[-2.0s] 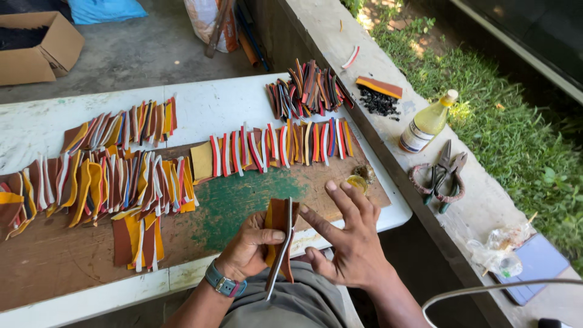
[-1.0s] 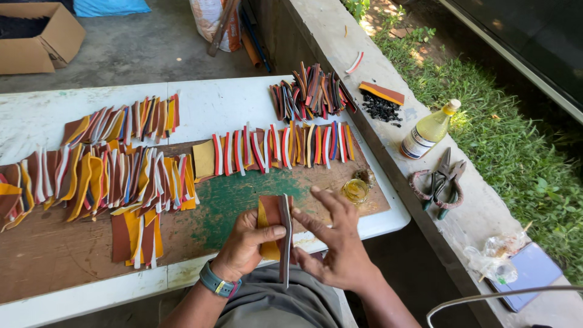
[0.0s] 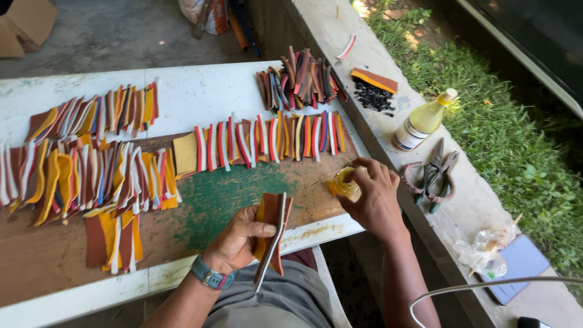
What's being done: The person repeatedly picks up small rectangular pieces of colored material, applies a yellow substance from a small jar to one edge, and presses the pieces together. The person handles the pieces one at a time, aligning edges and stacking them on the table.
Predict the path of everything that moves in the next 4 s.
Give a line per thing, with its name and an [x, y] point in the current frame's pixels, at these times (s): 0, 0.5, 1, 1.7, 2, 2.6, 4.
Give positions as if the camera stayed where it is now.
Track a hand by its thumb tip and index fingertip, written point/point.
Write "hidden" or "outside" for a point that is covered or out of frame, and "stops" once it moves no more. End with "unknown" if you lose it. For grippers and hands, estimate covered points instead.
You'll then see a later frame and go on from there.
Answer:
brown and yellow leather pieces with gray strip: [272, 231] [274, 240] [265, 234] [261, 246] [258, 243] [250, 230] [221, 199]
left hand: [272, 227]/[280, 219] [275, 236]/[284, 224] [265, 231]/[272, 218] [259, 241]/[265, 231] [258, 241]/[265, 227] [253, 226]/[252, 215] [232, 212]/[233, 197]
right hand: [340, 199]/[347, 180] [297, 246]/[295, 201] [296, 291]/[280, 253] [291, 250]/[286, 206] [285, 245]/[276, 204] [272, 263]/[269, 225] [310, 224]/[317, 189]

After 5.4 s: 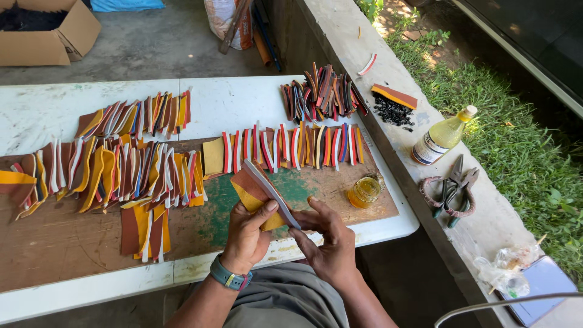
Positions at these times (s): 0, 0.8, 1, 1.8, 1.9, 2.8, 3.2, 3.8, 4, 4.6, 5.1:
brown and yellow leather pieces with gray strip: [262, 196] [269, 211] [265, 208] [260, 205] [258, 202] [264, 201] [274, 204] [272, 210] [272, 207] [276, 213] [270, 209]
left hand: [272, 203]/[270, 190] [271, 224]/[278, 209] [269, 222]/[274, 208] [265, 213]/[269, 201] [264, 212]/[268, 200] [262, 211]/[268, 201] [268, 213]/[275, 203] [270, 218]/[277, 207] [270, 218]/[276, 207] [277, 222]/[283, 211] [275, 221]/[279, 209]
right hand: [293, 234]/[313, 200] [295, 263]/[288, 225] [295, 277]/[290, 237] [287, 276]/[283, 236] [285, 278]/[284, 243] [370, 205]/[370, 191] [370, 200]/[372, 188] [363, 213]/[366, 192] [372, 219]/[375, 198] [302, 280]/[298, 236] [304, 292]/[299, 249]

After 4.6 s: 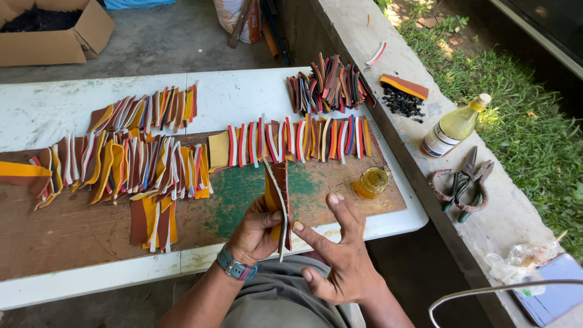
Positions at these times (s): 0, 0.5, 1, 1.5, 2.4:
brown and yellow leather pieces with gray strip: [278, 204] [272, 201] [271, 194] [275, 196] [288, 209]
right hand: [303, 270]/[298, 227] [304, 282]/[299, 240] [376, 194]/[376, 176] [372, 199]/[369, 181] [319, 264]/[308, 225]

